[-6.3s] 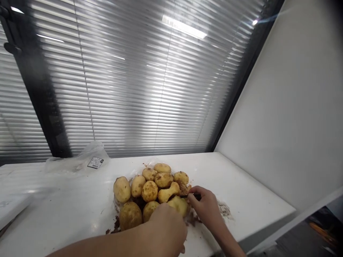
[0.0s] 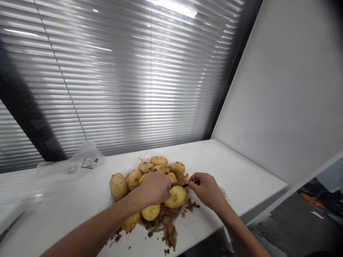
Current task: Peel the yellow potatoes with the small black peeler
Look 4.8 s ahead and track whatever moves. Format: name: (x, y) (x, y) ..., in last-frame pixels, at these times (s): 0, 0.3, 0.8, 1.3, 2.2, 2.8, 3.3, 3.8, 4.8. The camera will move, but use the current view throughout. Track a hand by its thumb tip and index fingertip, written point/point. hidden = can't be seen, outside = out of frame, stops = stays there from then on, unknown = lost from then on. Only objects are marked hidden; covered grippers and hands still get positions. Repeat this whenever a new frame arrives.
small black peeler: (191, 183) (189, 185) (191, 188) (190, 191) (193, 189) (192, 192) (196, 191) (196, 188) (195, 187)
right hand: (191, 184)/(186, 187) (191, 185)/(187, 189) (192, 189)/(188, 193) (194, 191)/(189, 195) (194, 189)/(189, 192) (194, 190)/(190, 194) (196, 191)/(192, 195) (196, 190)/(192, 194) (195, 187)/(191, 192)

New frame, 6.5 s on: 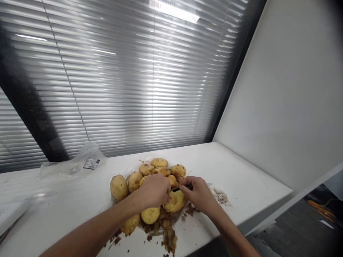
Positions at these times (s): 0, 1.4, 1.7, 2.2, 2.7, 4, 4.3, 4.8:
small black peeler: (182, 188) (187, 184) (187, 184) (185, 188) (187, 190) (190, 195) (188, 192) (179, 188)
right hand: (184, 185)/(179, 188) (189, 185)/(185, 187) (189, 185)/(184, 189) (188, 188)/(185, 192) (190, 188)/(186, 192) (192, 194)/(189, 199) (190, 191)/(187, 196) (182, 186)/(179, 189)

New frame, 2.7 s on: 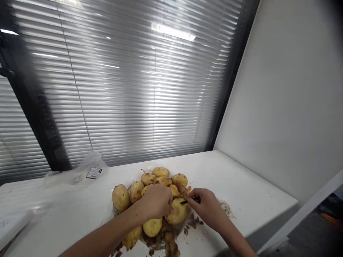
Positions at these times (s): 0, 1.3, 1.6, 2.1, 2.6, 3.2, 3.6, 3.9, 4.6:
small black peeler: (190, 201) (193, 206) (191, 203) (182, 199) (182, 199) (185, 195) (187, 197) (190, 197) (191, 201)
right hand: (193, 199)/(189, 203) (195, 205)/(192, 210) (193, 202)/(190, 207) (185, 196)/(181, 200) (185, 196)/(182, 200) (187, 196)/(182, 199) (189, 196)/(184, 199) (192, 197)/(187, 201) (194, 199)/(190, 203)

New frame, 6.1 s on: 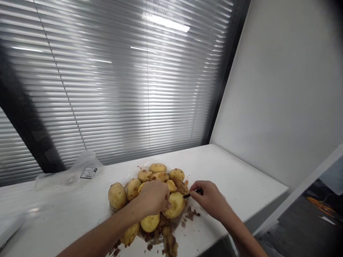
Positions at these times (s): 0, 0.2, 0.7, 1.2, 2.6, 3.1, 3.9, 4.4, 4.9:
small black peeler: (192, 193) (194, 191) (194, 194) (194, 192) (192, 191) (188, 193) (189, 199) (192, 201) (198, 202)
left hand: (170, 207)/(161, 209) (169, 207)/(161, 206) (169, 208)/(161, 206) (169, 207)/(161, 207) (169, 208)/(161, 208) (172, 206)/(166, 208) (177, 217)/(166, 209) (170, 216)/(166, 208) (171, 216)/(167, 207)
right hand: (193, 193)/(190, 197) (194, 193)/(191, 197) (194, 193)/(191, 197) (194, 193)/(191, 198) (192, 191)/(188, 195) (190, 192)/(186, 196) (190, 196)/(187, 202) (193, 199)/(190, 203) (194, 203)/(192, 207)

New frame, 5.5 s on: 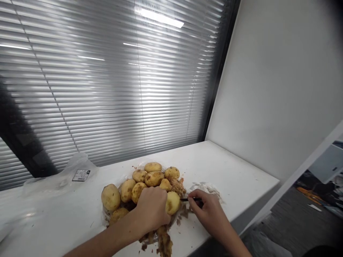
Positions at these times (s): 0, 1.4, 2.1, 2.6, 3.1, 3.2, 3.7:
small black peeler: (191, 199) (186, 195) (180, 198) (182, 197) (177, 200) (180, 199) (185, 202)
right hand: (188, 200)/(186, 204) (184, 192)/(181, 196) (180, 195)/(176, 199) (181, 195)/(177, 197) (179, 197)/(175, 202) (181, 196)/(177, 199) (186, 200)/(181, 203)

